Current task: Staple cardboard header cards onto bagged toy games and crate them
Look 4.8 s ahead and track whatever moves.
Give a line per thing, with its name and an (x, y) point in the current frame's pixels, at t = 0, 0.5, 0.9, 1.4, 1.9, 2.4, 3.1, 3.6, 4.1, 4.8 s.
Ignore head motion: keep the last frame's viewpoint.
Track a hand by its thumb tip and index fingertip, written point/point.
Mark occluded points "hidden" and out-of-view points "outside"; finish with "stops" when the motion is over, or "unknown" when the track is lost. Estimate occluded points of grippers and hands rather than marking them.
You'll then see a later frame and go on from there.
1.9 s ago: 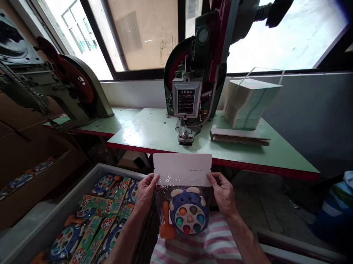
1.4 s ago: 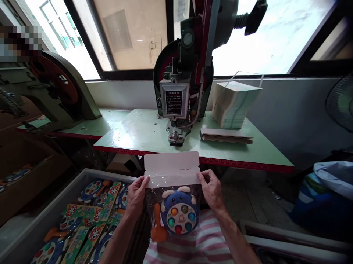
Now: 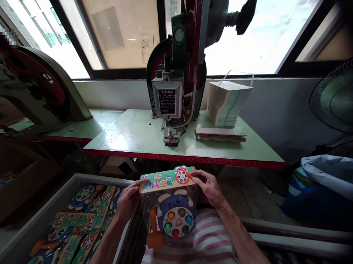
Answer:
bagged blue toy game with orange mallet: (172, 216) (174, 214) (179, 167) (183, 162) (183, 160) (170, 158) (171, 158) (154, 159) (150, 161) (114, 209)
printed cardboard header card: (168, 180) (169, 177) (180, 144) (183, 132) (183, 129) (169, 128) (167, 129) (149, 130) (145, 130) (101, 193)
left hand: (142, 186)/(148, 182) (149, 183)/(149, 180) (160, 145)/(158, 145) (166, 128)/(161, 129) (166, 127)/(160, 128) (151, 127)/(145, 128) (158, 131)/(159, 135) (143, 135)/(141, 138) (138, 134)/(139, 139) unknown
right hand: (192, 177)/(190, 175) (194, 175)/(193, 172) (203, 145)/(206, 145) (203, 131)/(206, 133) (204, 130)/(207, 131) (189, 129)/(192, 128) (187, 127)/(193, 127) (177, 140)/(176, 144) (178, 144)/(177, 147) (176, 150)/(176, 150)

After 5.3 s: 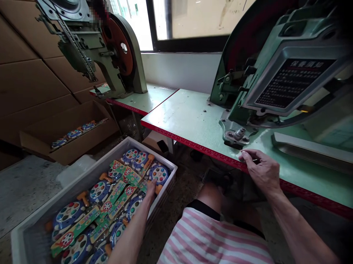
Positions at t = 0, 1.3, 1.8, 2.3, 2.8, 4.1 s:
printed cardboard header card: hidden (314, 144) (341, 155) (313, 255) (268, 231) (324, 263)
right hand: (243, 151)/(241, 151) (331, 155)/(346, 133) outside outside outside outside

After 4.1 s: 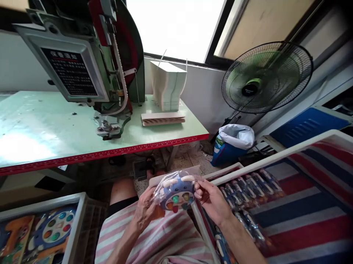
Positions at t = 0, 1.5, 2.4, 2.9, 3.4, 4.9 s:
printed cardboard header card: (172, 178) (111, 188) (100, 185) (109, 176) (109, 172) (112, 180)
bagged blue toy game with orange mallet: (175, 194) (125, 226) (115, 225) (118, 223) (120, 219) (123, 217)
left hand: (161, 194)/(165, 192) (85, 203)/(95, 199) (65, 205)/(70, 192) (69, 200)/(74, 192) (71, 195)/(78, 193) (77, 201)/(85, 191)
right hand: (198, 181)/(196, 180) (146, 172)/(142, 176) (136, 167)/(135, 172) (138, 167)/(139, 170) (140, 164)/(144, 169) (140, 169)/(139, 166)

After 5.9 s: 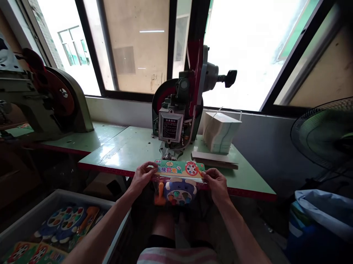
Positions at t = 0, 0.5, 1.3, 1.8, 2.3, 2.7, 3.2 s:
printed cardboard header card: (180, 169) (185, 155) (180, 152) (167, 151) (166, 150) (153, 152) (151, 152)
bagged blue toy game with orange mallet: (178, 191) (180, 184) (175, 182) (167, 180) (170, 179) (156, 182) (153, 183)
left hand: (159, 168)/(158, 167) (166, 149)/(161, 150) (161, 148)/(155, 149) (151, 149)/(144, 149) (157, 153)/(158, 158) (145, 156)/(145, 159) (141, 158)/(141, 161)
right hand: (202, 171)/(207, 174) (202, 157)/(207, 160) (197, 154)/(202, 157) (186, 151)/(191, 153) (187, 147)/(191, 151) (176, 161)/(174, 167) (171, 162)/(169, 166)

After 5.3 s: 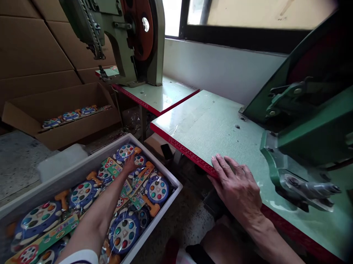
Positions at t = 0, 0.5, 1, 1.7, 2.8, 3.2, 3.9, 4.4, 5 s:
right hand: (213, 173)/(211, 157) (214, 172)/(209, 156) (215, 173)/(210, 155) outside/(285, 246) outside outside unknown

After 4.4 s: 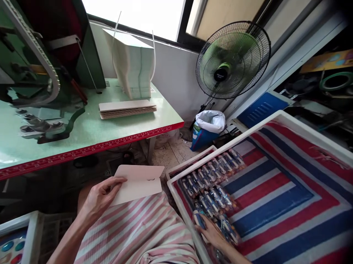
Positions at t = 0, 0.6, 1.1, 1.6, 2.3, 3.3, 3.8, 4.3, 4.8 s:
printed cardboard header card: (138, 183) (135, 181) (154, 165) (137, 179) (138, 183) (114, 192) (72, 205) (59, 201) (42, 192)
bagged blue toy game with orange mallet: (201, 224) (199, 210) (161, 184) (149, 197) (144, 208) (112, 214) (90, 233) (70, 250) (61, 255)
left hand: (122, 184)/(125, 182) (120, 184)/(124, 181) (151, 200)/(149, 179) (130, 190)/(132, 202) (130, 195)/(132, 206) (74, 206)/(85, 214) (27, 231)/(53, 222) outside/(12, 227) outside
right hand: (199, 228)/(196, 216) (206, 202)/(198, 200) (188, 166)/(185, 159) (187, 159)/(183, 156) (139, 164)/(141, 170) (144, 162)/(143, 155) (112, 168)/(110, 175) (101, 167)/(100, 171) (100, 161)/(100, 168)

